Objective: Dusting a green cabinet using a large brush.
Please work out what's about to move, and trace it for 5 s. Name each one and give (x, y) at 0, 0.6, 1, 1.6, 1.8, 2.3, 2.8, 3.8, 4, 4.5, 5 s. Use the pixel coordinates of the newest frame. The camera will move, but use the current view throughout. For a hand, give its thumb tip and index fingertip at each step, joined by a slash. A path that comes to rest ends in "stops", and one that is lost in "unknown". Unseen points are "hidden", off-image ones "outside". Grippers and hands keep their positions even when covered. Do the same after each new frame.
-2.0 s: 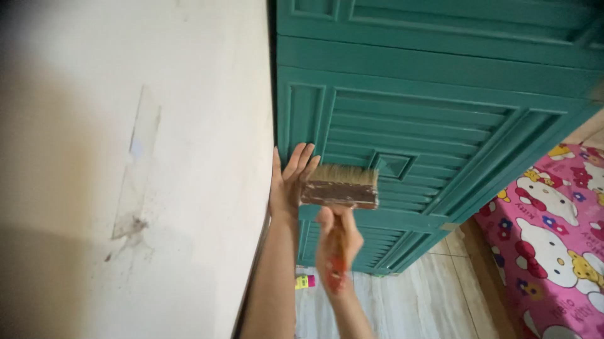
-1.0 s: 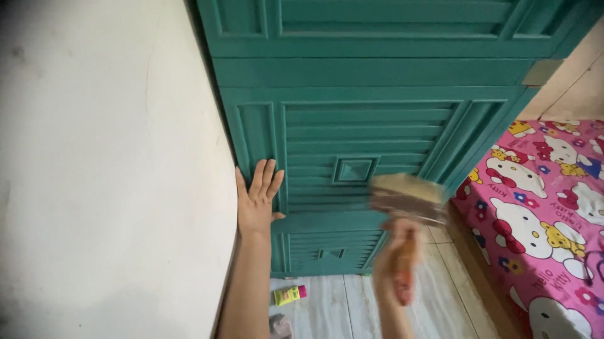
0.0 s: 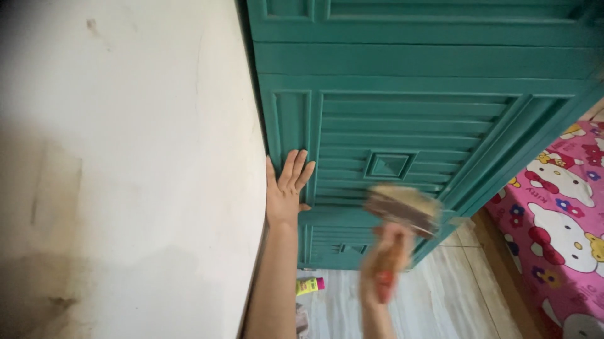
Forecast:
large paintbrush with red handle: (400, 220) (456, 218) (446, 202) (355, 192) (419, 187) (354, 190) (443, 199) (511, 239) (455, 239) (343, 207) (408, 212)
right hand: (394, 230)/(388, 229) (476, 224)/(465, 225) (445, 194)/(444, 196) (340, 196)/(344, 194) (414, 181)/(416, 180) (333, 191)/(339, 188) (432, 202)/(446, 195) (513, 244)/(522, 243) (455, 243)/(459, 243) (343, 223)/(351, 209) (393, 214)/(398, 209)

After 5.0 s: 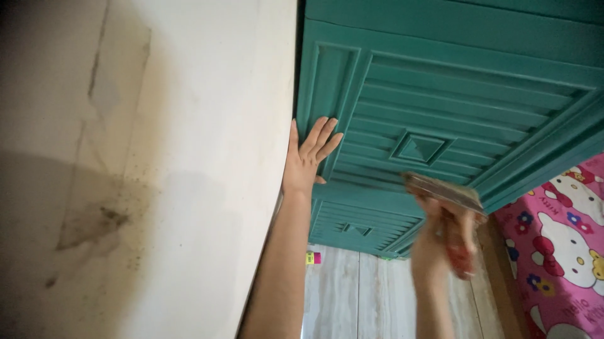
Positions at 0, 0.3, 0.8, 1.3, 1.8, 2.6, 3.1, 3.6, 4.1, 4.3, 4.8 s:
large paintbrush with red handle: (446, 202) (354, 190) (466, 213) (453, 208) (489, 186) (414, 154) (384, 159) (420, 178) (469, 196) (532, 215) (473, 204)
left hand: (323, 181)/(343, 132) (321, 170)/(341, 132) (322, 185)/(340, 127) (321, 178)/(338, 126) (311, 173)/(330, 142) (328, 204)/(327, 157) (317, 195)/(333, 154) (312, 183)/(339, 158) (313, 188)/(343, 162) (311, 182)/(345, 162) (310, 182)/(333, 153)
right hand: (430, 201)/(435, 198) (342, 196)/(350, 192) (459, 210)/(463, 211) (441, 218)/(454, 202) (470, 185)/(481, 173) (407, 162)/(410, 148) (380, 166)/(385, 151) (411, 197)/(406, 179) (454, 200)/(458, 184) (521, 222)/(531, 211) (455, 205)/(462, 193)

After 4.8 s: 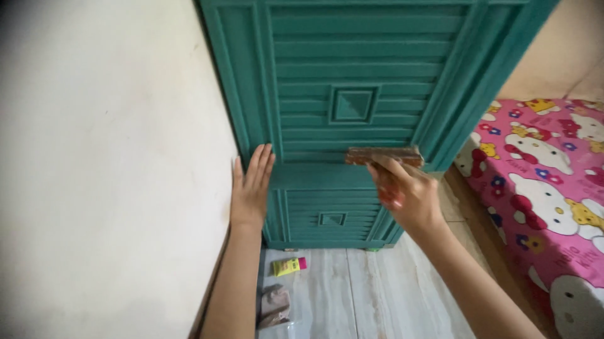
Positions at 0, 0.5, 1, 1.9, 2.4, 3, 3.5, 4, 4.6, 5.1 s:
large paintbrush with red handle: (384, 163) (321, 166) (388, 171) (300, 165) (441, 175) (458, 189) (418, 197) (414, 190) (379, 196) (384, 181)
left hand: (259, 185)/(272, 152) (259, 189)/(270, 154) (263, 185)/(271, 156) (256, 193)/(269, 157) (256, 189)/(268, 158) (260, 203)/(267, 156) (262, 200)/(267, 158) (261, 201)/(266, 158) (262, 200)/(265, 155) (269, 206)/(264, 156)
right hand: (371, 168)/(372, 156) (310, 187)/(309, 170) (379, 179)/(379, 168) (287, 177)/(289, 166) (439, 184)/(445, 172) (452, 197)/(458, 192) (408, 209)/(410, 206) (401, 204)/(401, 200) (379, 211)/(376, 209) (376, 190)/(379, 187)

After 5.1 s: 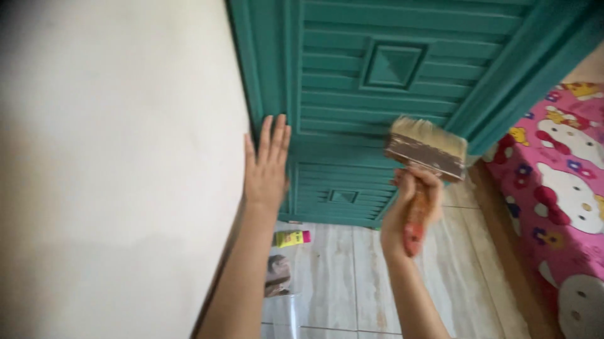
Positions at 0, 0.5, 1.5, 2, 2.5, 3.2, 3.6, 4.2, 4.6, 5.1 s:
large paintbrush with red handle: (423, 166) (385, 159) (385, 161) (401, 167) (386, 167) (334, 160) (314, 166) (317, 169) (320, 169) (396, 176)
left hand: (286, 179)/(286, 124) (269, 164)/(284, 122) (266, 162)/(279, 121) (266, 162)/(280, 122) (264, 167)/(281, 124) (274, 170)/(281, 126) (272, 168)/(282, 129) (275, 170)/(283, 128) (270, 168)/(284, 128) (269, 164)/(283, 126)
right hand: (412, 174)/(416, 171) (380, 169)/(381, 165) (383, 169)/(378, 168) (395, 170)/(391, 171) (380, 172)/(375, 171) (325, 167)/(325, 172) (309, 174)/(307, 177) (315, 179)/(314, 181) (307, 177)/(308, 181) (392, 184)/(392, 186)

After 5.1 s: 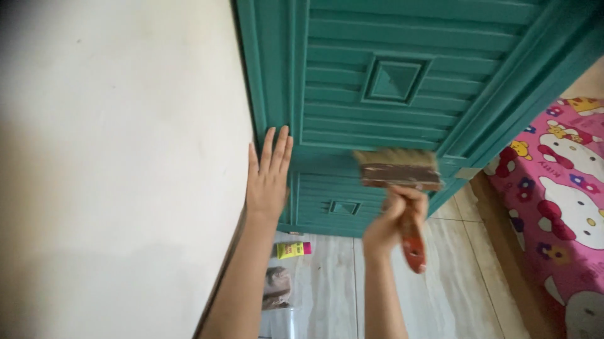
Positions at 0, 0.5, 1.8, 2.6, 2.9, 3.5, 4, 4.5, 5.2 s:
large paintbrush with red handle: (401, 184) (439, 189) (501, 204) (496, 211) (454, 197) (427, 193) (461, 219) (318, 198) (314, 201)
left hand: (273, 172)/(288, 134) (285, 178)/(292, 135) (290, 186)/(293, 142) (295, 192)/(290, 139) (297, 197)/(290, 140) (296, 197)/(295, 141) (278, 188)/(278, 153) (282, 192)/(276, 164) (282, 191)/(274, 166)
right hand: (397, 192)/(397, 194) (429, 196)/(429, 195) (488, 213)/(487, 214) (486, 218)/(486, 217) (443, 208)/(443, 206) (423, 200)/(424, 198) (451, 221)/(460, 222) (317, 214)/(315, 208) (326, 216)/(319, 213)

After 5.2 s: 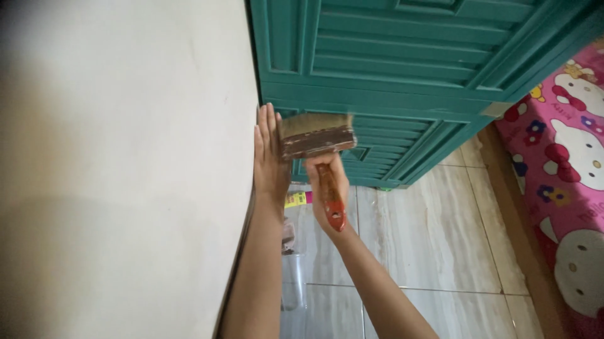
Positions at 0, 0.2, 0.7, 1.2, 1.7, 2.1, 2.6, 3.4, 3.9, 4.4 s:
large paintbrush with red handle: (319, 151) (374, 153) (325, 147) (378, 150) (324, 144) (337, 145) (602, 147) outside outside outside
left hand: (284, 140)/(275, 111) (278, 143)/(278, 112) (284, 146)/(278, 116) (279, 147)/(273, 117) (279, 147)/(269, 118) (280, 147)/(273, 118) (288, 141)/(287, 133) (289, 129)/(286, 118) (285, 135)/(285, 119) (279, 135)/(275, 115)
right hand: (331, 167)/(323, 164) (366, 166)/(368, 165) (318, 163)/(324, 161) (368, 158)/(372, 157) (310, 154)/(313, 155) (326, 156)/(330, 156) (573, 140)/(564, 138) outside outside outside

